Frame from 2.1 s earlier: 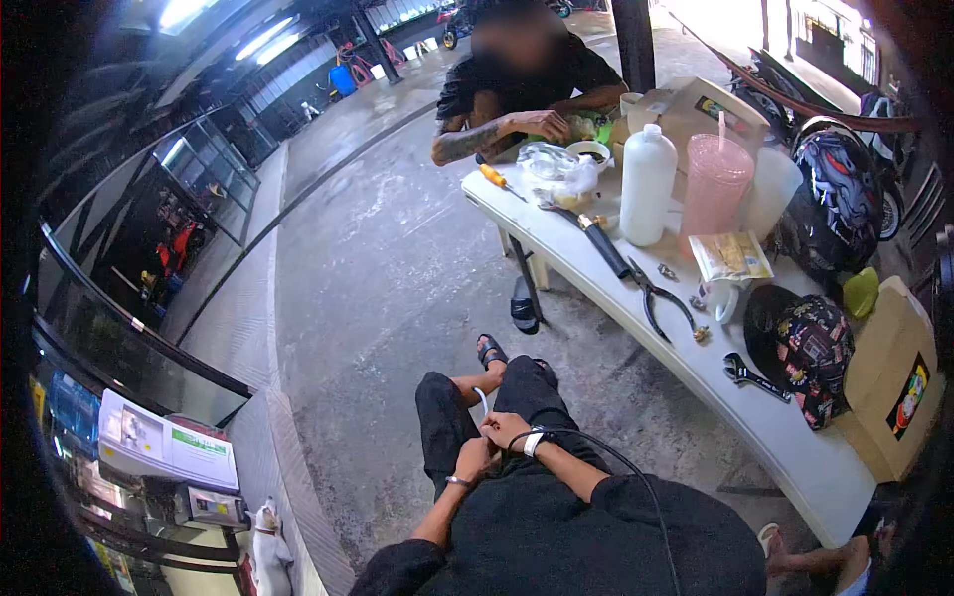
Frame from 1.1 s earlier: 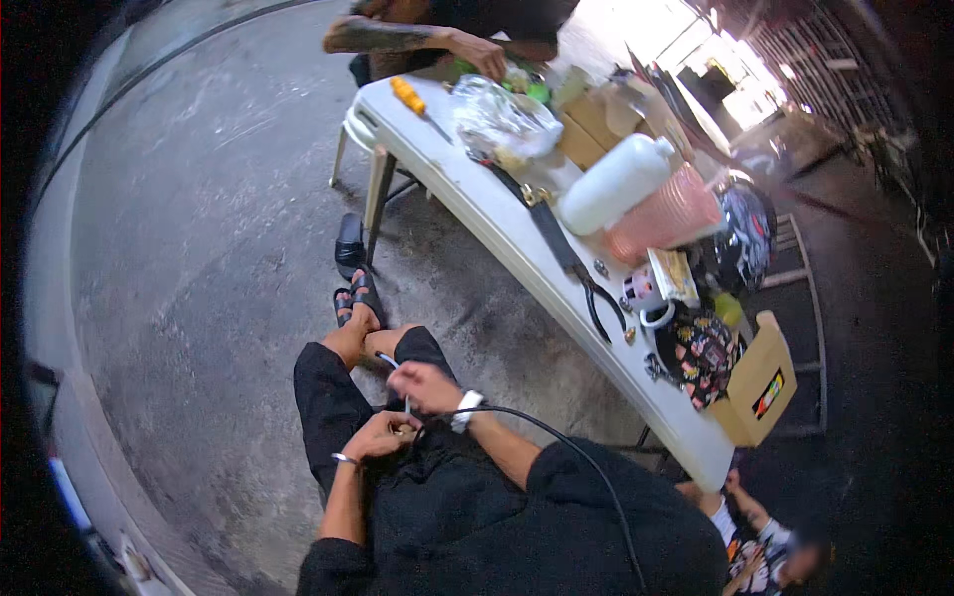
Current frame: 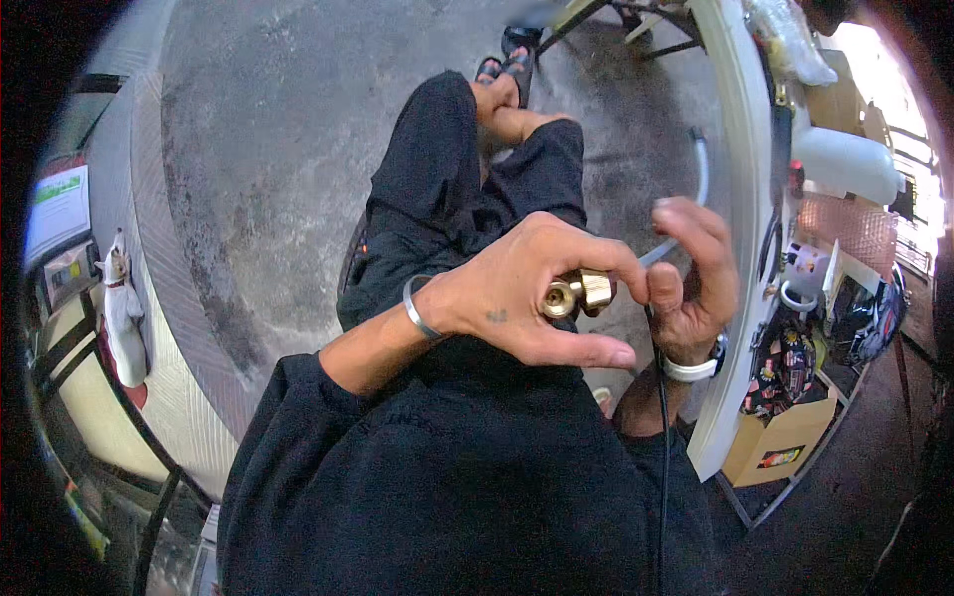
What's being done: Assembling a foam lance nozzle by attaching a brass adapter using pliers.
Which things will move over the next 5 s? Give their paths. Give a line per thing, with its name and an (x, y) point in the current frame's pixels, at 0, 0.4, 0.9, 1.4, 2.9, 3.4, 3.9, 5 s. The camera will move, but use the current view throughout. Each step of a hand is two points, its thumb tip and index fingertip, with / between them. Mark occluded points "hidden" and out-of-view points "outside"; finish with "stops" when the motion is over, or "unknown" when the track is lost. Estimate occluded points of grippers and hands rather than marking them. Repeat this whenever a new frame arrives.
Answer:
foam lance with black grip, brass head and tube: (569, 297) (531, 307) (506, 223) (564, 218) (654, 331) (659, 343) (631, 332) (481, 260)
left hand: (617, 359)/(632, 302) (579, 361)/(583, 321) (532, 246)/(545, 211) (578, 274)/(629, 163) (622, 368)/(640, 292) (618, 374)/(645, 301) (627, 355)/(635, 260) (466, 231)/(485, 212)
right hand: (649, 261)/(665, 222) (587, 260)/(586, 240) (573, 233)/(573, 235) (757, 303)/(754, 248) (635, 358)/(646, 310) (640, 369)/(648, 320) (625, 358)/(630, 311) (735, 557)/(767, 566)

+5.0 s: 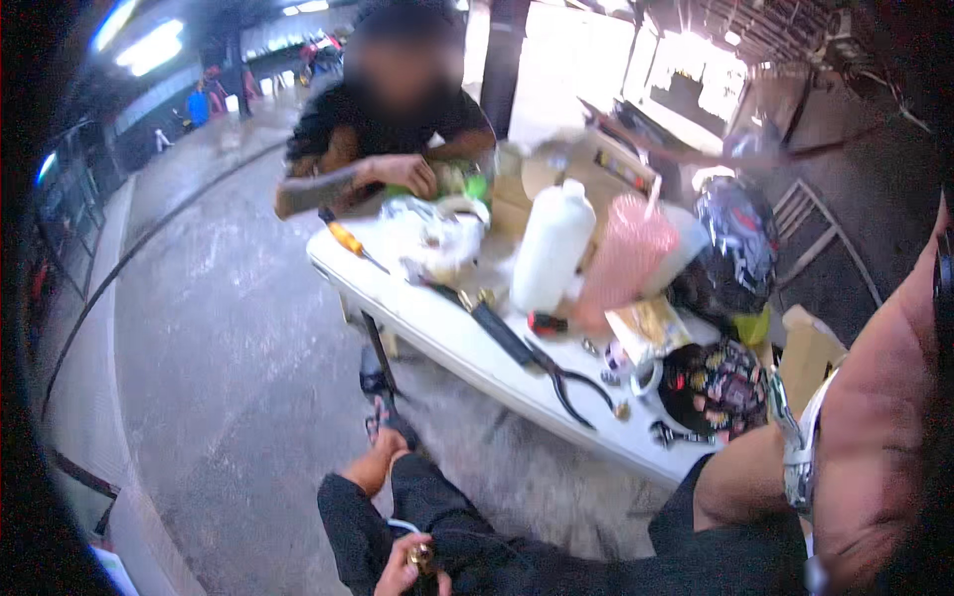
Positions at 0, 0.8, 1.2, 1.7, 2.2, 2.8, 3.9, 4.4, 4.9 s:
foam lance with black grip, brass head and tube: (422, 559) (390, 527) (382, 518) (418, 532) (411, 524) (409, 559) (391, 561) (377, 586) (386, 565)
black-handled needle-nose pliers: (559, 377) (576, 355) (537, 438) (445, 510) (415, 515) (444, 566) (458, 573) outside (450, 586)
left hand: (394, 551)/(405, 530) (384, 529)/(398, 503) (365, 512)/(385, 486) (460, 549)/(416, 501) (449, 528)/(394, 498) (381, 547)/(409, 533) (393, 576)/(387, 548) (373, 595)/(381, 570) (383, 572)/(388, 546)
right hand: (805, 558)/(842, 533) (604, 353)/(581, 320) (554, 446)/(558, 429) (474, 518)/(454, 485) (408, 567)/(401, 457) (464, 533)/(456, 538) (439, 563)/(445, 542) outside (414, 583)/(424, 570)

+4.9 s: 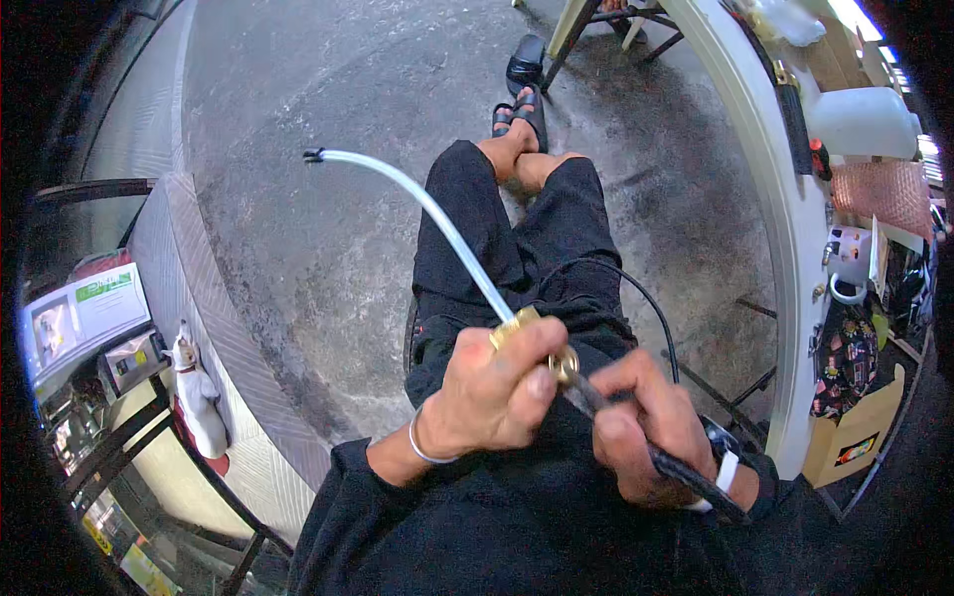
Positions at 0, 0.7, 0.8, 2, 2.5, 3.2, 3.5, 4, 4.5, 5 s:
foam lance with black grip, brass head and tube: (552, 358) (537, 210) (534, 213) (541, 212) (544, 217) (548, 215) (550, 211) (549, 211) (543, 216) (537, 208)
black-handled needle-nose pliers: (611, 417) (583, 235) (583, 236) (558, 214) (572, 234) (568, 246) (571, 239) (567, 198) (554, 232) (556, 244)
left hand: (551, 373)/(560, 324) (537, 188)/(550, 200) (535, 190)/(547, 200) (524, 200)/(539, 211) (529, 200)/(547, 213) (534, 199)/(552, 212) (538, 196)/(553, 209) (533, 194)/(549, 206) (524, 198)/(539, 211) (519, 190)/(534, 200)
right hand: (590, 407)/(593, 383) (556, 218)/(561, 233) (556, 217)/(561, 233) (537, 216)/(554, 216) (549, 228)/(560, 213) (564, 244)/(561, 222) (565, 235)/(560, 216) (547, 227)/(563, 244) (537, 241)/(548, 238) (542, 239)/(549, 231)

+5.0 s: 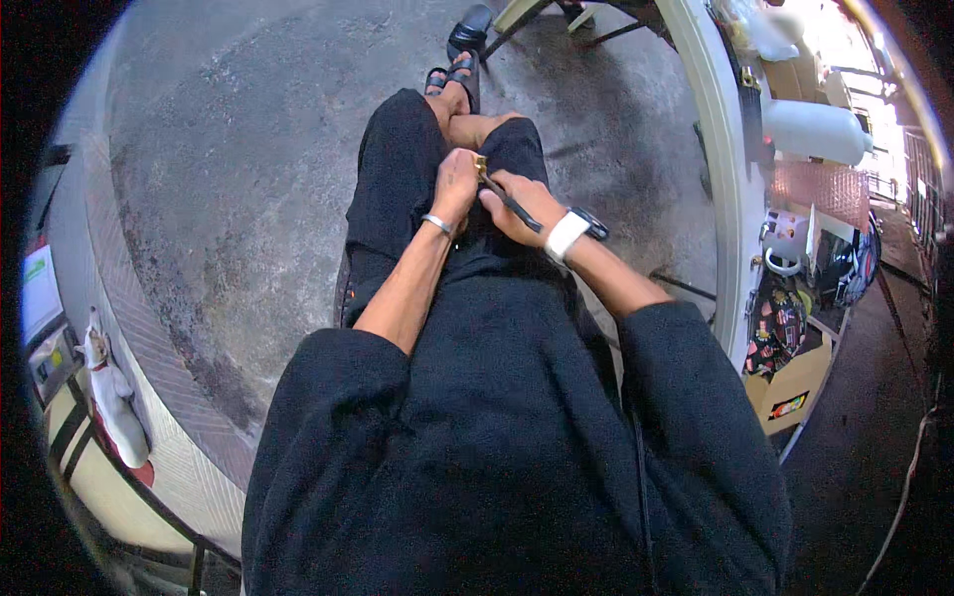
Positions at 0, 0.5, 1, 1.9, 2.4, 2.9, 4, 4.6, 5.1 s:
foam lance with black grip, brass head and tube: (480, 167) (636, 223) (674, 339) (522, 256) (521, 290) (540, 304) (606, 332) (578, 315) (589, 336)
black-handled needle-nose pliers: (507, 201) (760, 249) (728, 285) (773, 234) (746, 216) (757, 214) stops
left hand: (464, 148)/(476, 159) (595, 132)/(645, 159) (650, 286)/(687, 303) (500, 191)/(594, 213) (516, 221)/(618, 248) (492, 245)/(606, 255) (613, 344)/(583, 295) (576, 320)/(551, 292) (577, 306)/(583, 315)
right hand: (490, 196)/(496, 189) (743, 210)/(731, 185) (713, 254)/(703, 232) (779, 238)/(802, 211) (764, 218)/(768, 203) (639, 374)/(649, 309) (617, 371)/(601, 318) (582, 353)/(606, 316) (598, 384)/(609, 333)

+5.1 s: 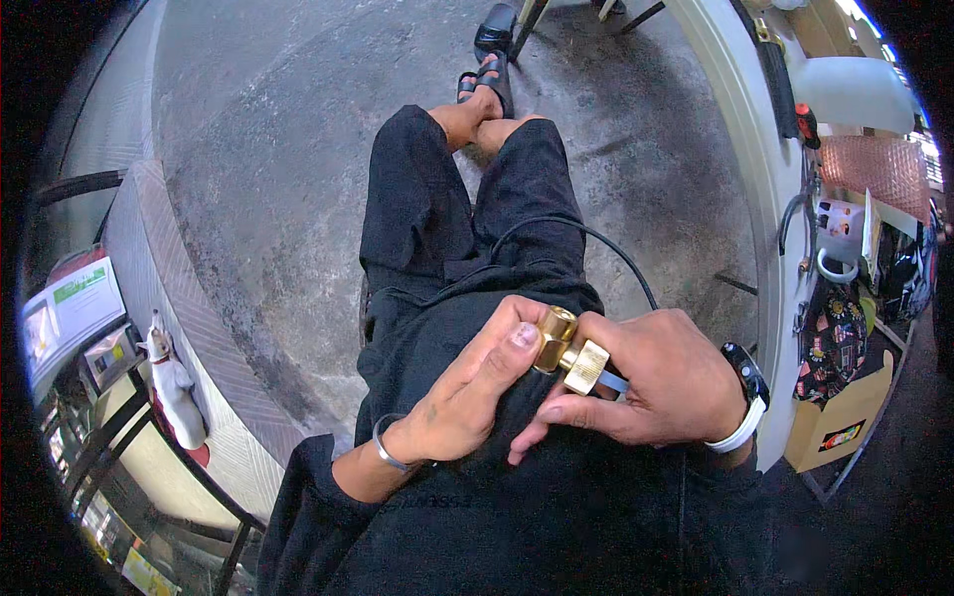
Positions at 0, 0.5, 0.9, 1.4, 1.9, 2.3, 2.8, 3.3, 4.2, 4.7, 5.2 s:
foam lance with black grip, brass head and tube: (555, 355) (567, 369) (547, 396) (560, 403) (557, 312) (451, 239) (484, 226) (503, 235) (432, 239) (414, 258) (425, 265)
foam lance with black grip, brass head and tube: (775, 69) (775, 69) (775, 69) (775, 69) (775, 69) (775, 69) (775, 69) (775, 69) (774, 66) (578, 175) (810, 352)
left hand: (525, 322)/(557, 329) (567, 403)/(570, 343) (518, 418)/(509, 363) (536, 423)/(536, 364) (526, 335)/(506, 282) (436, 257)/(442, 204) (475, 250)/(460, 211) (497, 259)/(482, 220) (427, 243)/(413, 229) (415, 275)/(398, 242) (434, 252)/(419, 218)
right hand: (556, 412)/(591, 350) (555, 412)/(551, 372) (531, 433)/(554, 403) (518, 410)/(512, 377) (540, 362)/(548, 320) (796, 256)/(799, 251) (815, 287)/(815, 281) (819, 274)/(820, 269) (757, 86)/(783, 68) (593, 223)/(641, 167) (784, 373)/(809, 360)

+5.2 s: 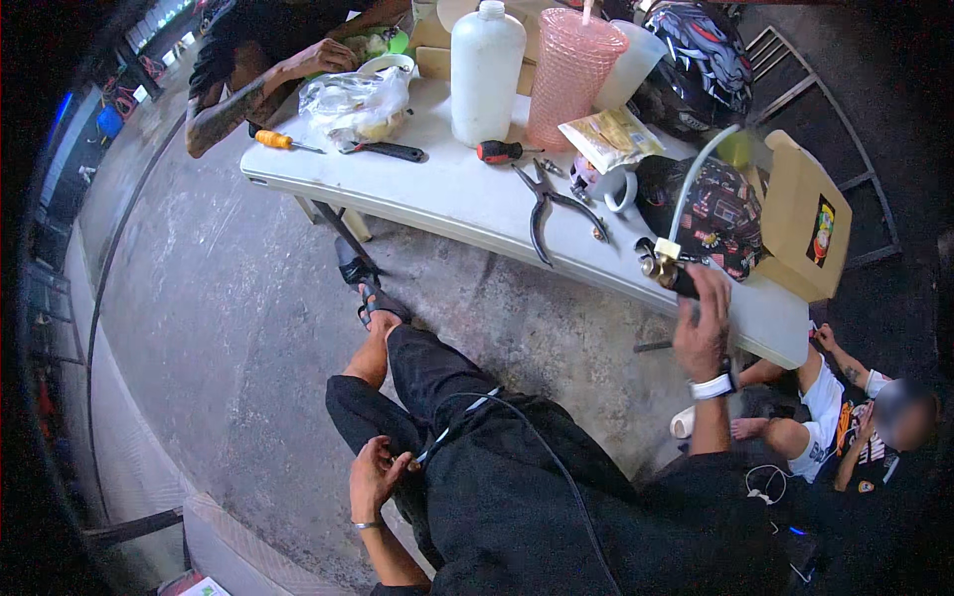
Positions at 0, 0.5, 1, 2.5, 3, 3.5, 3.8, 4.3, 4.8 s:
foam lance with black grip, brass head and tube: (405, 468) (401, 466) (401, 466) (401, 466) (414, 461) (416, 455) (417, 455) (350, 485) (350, 485)
foam lance with black grip, brass head and tube: (668, 273) (667, 240) stops
small brass adapter: hidden hidden hidden (282, 244) (392, 393) (466, 432) (483, 425) (434, 458) (438, 465)
left hand: (407, 456)/(386, 444) (399, 418)/(381, 404) (410, 308)/(402, 296) (371, 409)/(366, 405) (432, 465)/(407, 444) (431, 467)/(398, 449) (431, 454)/(402, 427) (447, 469)/(426, 438) (451, 475)/(430, 453)
right hand: (684, 299)/(689, 268) (687, 260)/(692, 233) (707, 266)/(721, 253) (284, 233)/(272, 205) (405, 399)/(380, 353) (468, 434)/(456, 403) (494, 439)/(481, 404) (457, 472)/(442, 434) (444, 467)/(442, 446)

